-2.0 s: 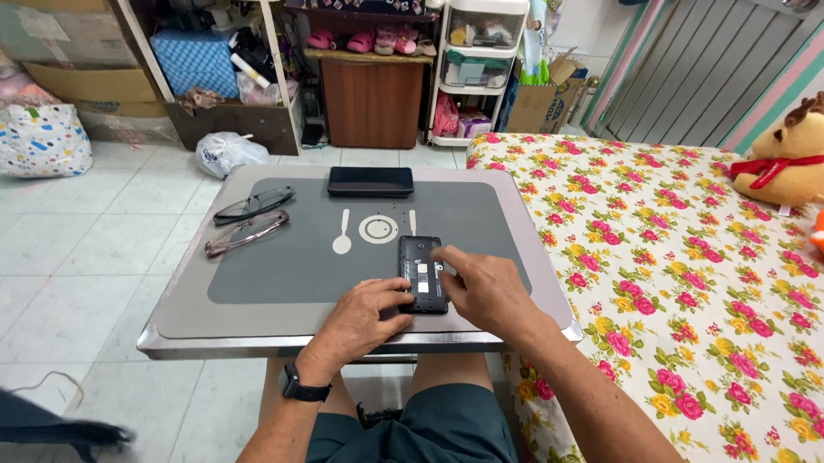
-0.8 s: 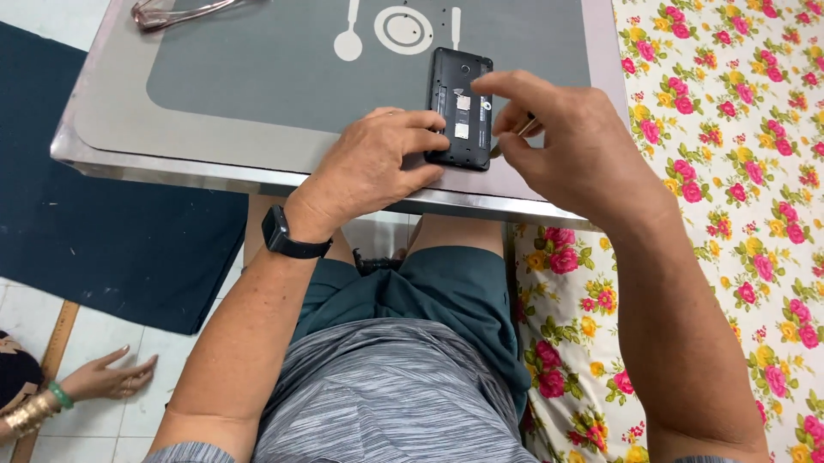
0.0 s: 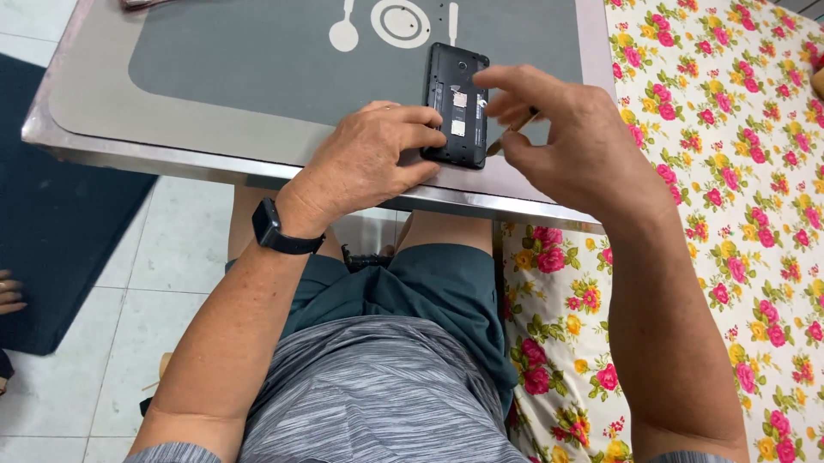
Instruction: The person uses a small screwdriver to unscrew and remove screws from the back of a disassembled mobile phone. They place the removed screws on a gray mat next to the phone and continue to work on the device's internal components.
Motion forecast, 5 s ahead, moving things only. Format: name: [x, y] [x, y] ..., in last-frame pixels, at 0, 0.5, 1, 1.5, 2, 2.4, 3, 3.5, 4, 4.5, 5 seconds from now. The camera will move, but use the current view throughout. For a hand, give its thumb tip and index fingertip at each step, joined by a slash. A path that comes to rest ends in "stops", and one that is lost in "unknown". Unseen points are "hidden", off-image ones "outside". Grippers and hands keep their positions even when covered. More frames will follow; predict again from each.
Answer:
left hand: [434, 167]/[442, 143] [434, 166]/[442, 142] [434, 167]/[442, 142] [445, 166]/[449, 144] [444, 166]/[453, 145] [443, 168]/[454, 144] [445, 178]/[462, 147] [446, 189]/[456, 151] [444, 186]/[446, 168] [413, 167]/[430, 142] [439, 159]/[451, 120]
right hand: [506, 129]/[478, 84] [502, 107]/[499, 84] [509, 106]/[504, 68] [504, 127]/[488, 63] [512, 132]/[494, 72] [512, 140]/[495, 71] [517, 125]/[501, 73] [513, 114]/[505, 88] [527, 120]/[501, 78] [515, 117]/[507, 93] [514, 133]/[510, 108]

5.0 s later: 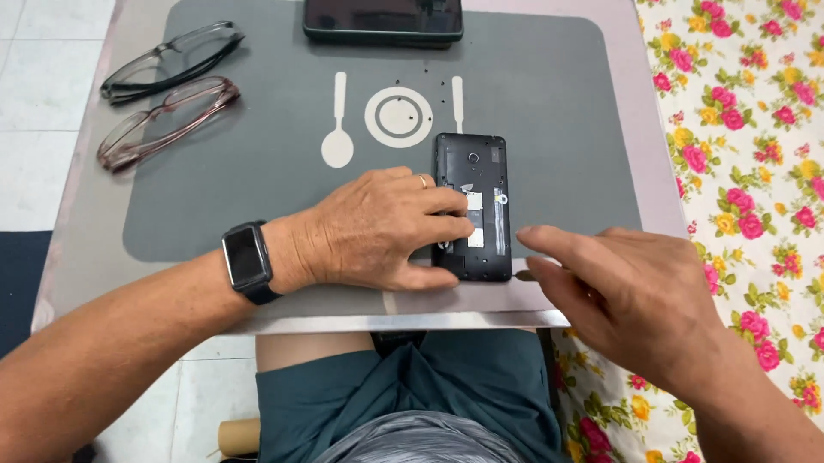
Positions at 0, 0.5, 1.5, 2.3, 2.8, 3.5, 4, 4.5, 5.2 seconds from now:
small brass-colored screwdriver: [541, 278] [548, 262] [513, 276] [510, 253] [512, 258] [515, 264] [530, 271] stops
left hand: [453, 279]/[462, 236] [457, 296]/[457, 225] [430, 230]/[414, 243] [440, 242]/[433, 234] [445, 237]/[450, 222] [441, 244]/[449, 229] [442, 246]/[422, 239] [443, 248]/[427, 238] [443, 249]/[431, 239]
right hand: [537, 261]/[529, 239] [561, 264]/[519, 232] [521, 285]/[512, 257] [524, 259]/[515, 246] [537, 260]/[521, 243] [531, 259]/[512, 239] [556, 255]/[515, 246] [549, 254]/[529, 241] [549, 256]/[537, 239]

